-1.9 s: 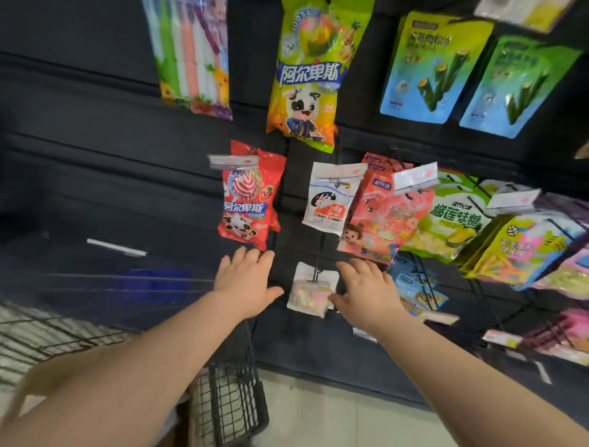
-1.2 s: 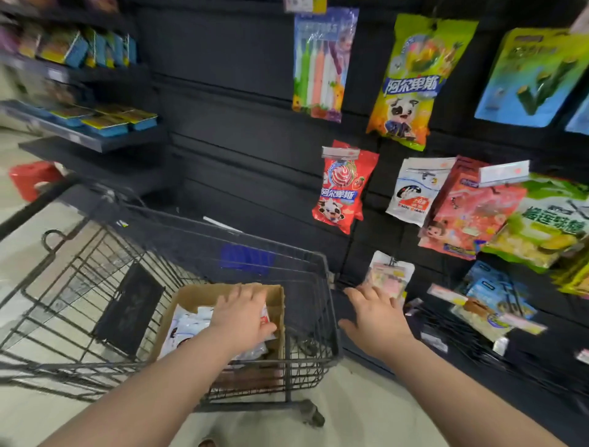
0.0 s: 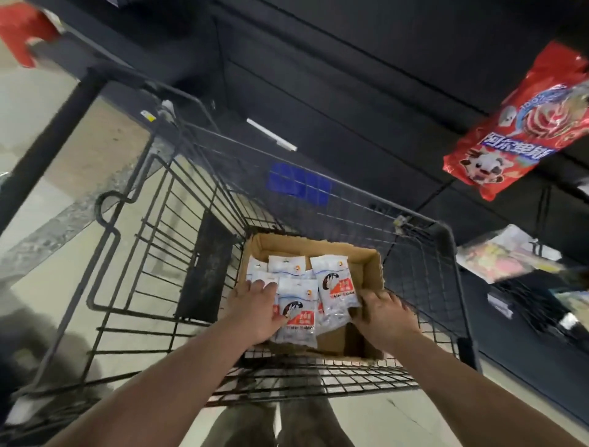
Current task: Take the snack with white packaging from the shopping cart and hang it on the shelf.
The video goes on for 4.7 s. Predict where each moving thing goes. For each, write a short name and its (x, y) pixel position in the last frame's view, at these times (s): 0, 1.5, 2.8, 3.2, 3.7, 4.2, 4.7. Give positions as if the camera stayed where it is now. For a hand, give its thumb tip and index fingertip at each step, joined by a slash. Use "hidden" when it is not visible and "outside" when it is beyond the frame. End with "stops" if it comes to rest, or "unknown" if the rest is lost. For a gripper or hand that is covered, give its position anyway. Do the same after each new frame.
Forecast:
white White Rabbit candy bag: (335, 282) (335, 283) (401, 292) (497, 358) outside outside outside
white White Rabbit candy bag: (296, 312) (300, 311) (327, 285) (396, 314) outside outside outside
left hand: (290, 309)/(275, 278) (295, 289)/(285, 282) (327, 266)/(318, 270) (403, 282)/(402, 283) outside outside outside
right hand: (350, 312)/(356, 288) (336, 261)/(346, 260) (425, 283)/(414, 283) (556, 351)/(533, 346) outside outside outside

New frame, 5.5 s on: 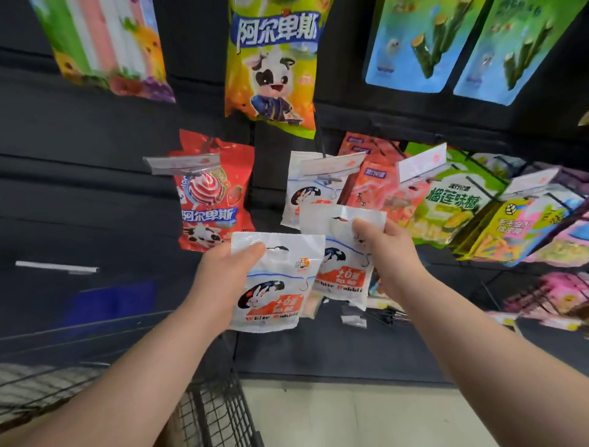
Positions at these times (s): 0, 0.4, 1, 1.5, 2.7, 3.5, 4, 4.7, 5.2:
white White Rabbit candy bag: (342, 255) (318, 222) (318, 205) (314, 194) hidden hidden hidden hidden hidden
white White Rabbit candy bag: (274, 281) (273, 270) (288, 253) (304, 245) (319, 212) (314, 202) stops
left hand: (262, 244)/(266, 239) (264, 240)/(270, 235) (277, 225)/(283, 221) (293, 215)/(297, 213) (309, 177)/(311, 176) (294, 178)/(288, 171) (293, 227)/(278, 188) (277, 363)/(245, 298) outside
right hand: (355, 219)/(351, 218) (333, 199)/(332, 201) (333, 182)/(335, 183) (340, 175)/(353, 174) (333, 179)/(332, 182) (336, 180)/(347, 176) (335, 233)/(346, 208) (348, 356)/(347, 300) outside

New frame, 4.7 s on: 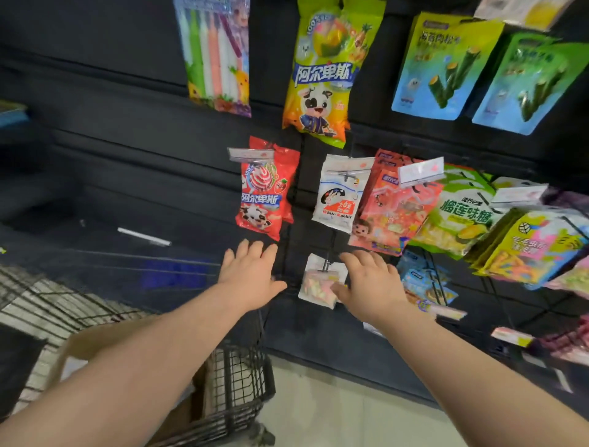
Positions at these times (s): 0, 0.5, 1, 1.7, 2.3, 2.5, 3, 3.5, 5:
white White Rabbit candy bag: hidden hidden (169, 376) (169, 376) (169, 376) (169, 376) (169, 376) (170, 376) (144, 364)
white White Rabbit candy bag: hidden hidden (106, 407) (106, 407) (106, 407) (106, 407) (106, 407) (106, 408) (96, 394)
left hand: (286, 279)/(273, 239) (221, 370)/(202, 316) (90, 387)/(80, 336) (1, 397)/(2, 355) (54, 388)/(50, 363) (75, 384)/(67, 363) (98, 381)/(79, 373) (98, 385)/(74, 379) (77, 380)/(79, 382)
right hand: (331, 281)/(340, 251) (285, 364)/(294, 318) (169, 371)/(188, 325) (82, 374)/(112, 341) (121, 362)/(138, 339) (140, 358)/(153, 339) (159, 355)/(168, 342) (162, 357)/(179, 344) (150, 351)/(149, 354)

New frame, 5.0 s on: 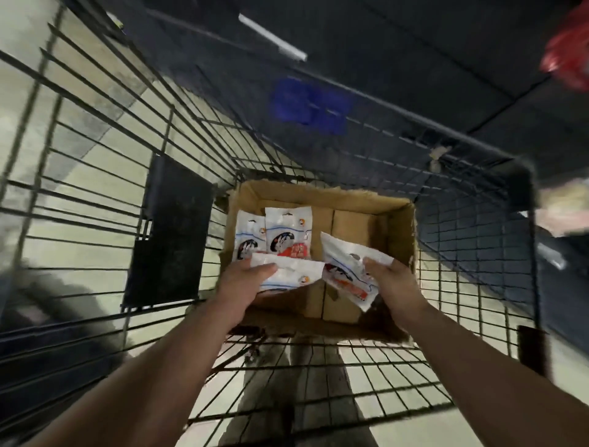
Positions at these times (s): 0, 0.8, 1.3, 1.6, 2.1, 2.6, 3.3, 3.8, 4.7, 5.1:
white White Rabbit candy bag: (352, 270) outside hidden hidden hidden hidden outside outside outside hidden
white White Rabbit candy bag: (285, 275) (346, 344) outside outside outside outside outside outside outside outside
left hand: (276, 266)/(272, 263) (351, 332)/(344, 321) outside unknown
right hand: (364, 259)/(358, 260) outside unknown

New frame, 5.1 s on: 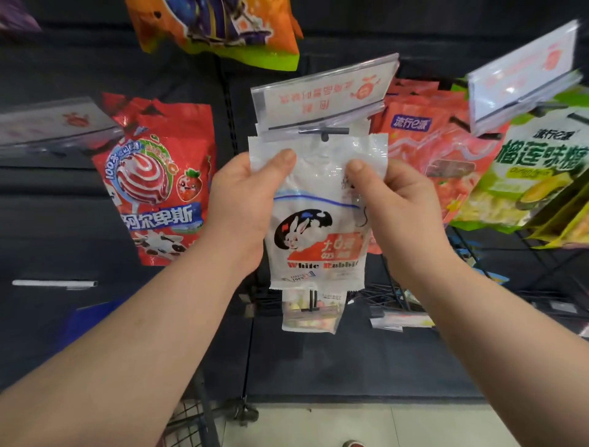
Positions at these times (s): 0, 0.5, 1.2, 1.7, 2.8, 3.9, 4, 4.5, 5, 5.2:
white White Rabbit candy bag: (318, 212) (321, 199) (313, 177) (311, 186) stops
left hand: (289, 154)/(293, 150) (295, 142)/(296, 140) (281, 143)/(283, 141) (272, 230)/(246, 184) outside unknown
right hand: (349, 160)/(344, 183) (343, 147)/(346, 170) (341, 134)/(356, 151) (342, 235)/(359, 190) outside unknown

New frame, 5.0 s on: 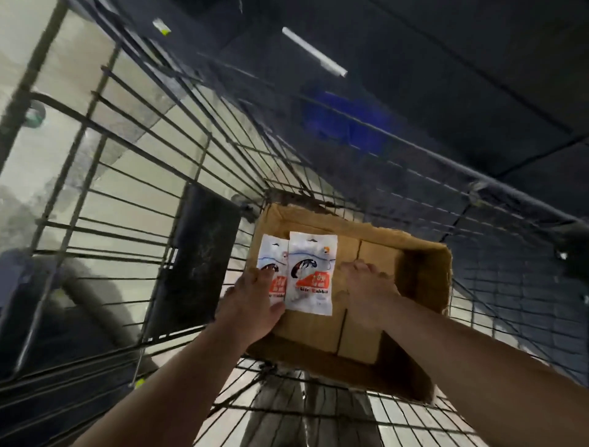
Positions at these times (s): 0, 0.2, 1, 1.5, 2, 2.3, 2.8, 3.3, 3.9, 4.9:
white White Rabbit candy bag: (310, 273) (310, 273) (325, 277) (341, 280) (350, 288) (368, 298) (442, 385) outside hidden hidden
white White Rabbit candy bag: (272, 267) (272, 267) (272, 267) (298, 288) (289, 291) (287, 295) (297, 331) outside hidden hidden
left hand: (293, 303)/(271, 265) (292, 288)/(275, 258) (290, 266)/(268, 241) (306, 260)/(306, 270) (284, 280)/(285, 279) (279, 285)/(280, 286) (286, 311)/(285, 300) outside unknown
right hand: (335, 291)/(338, 262) (325, 276)/(333, 253) (344, 253)/(346, 252) (355, 261)/(361, 262) (353, 283)/(352, 284) (377, 292)/(377, 289) (482, 386)/(476, 368) unknown

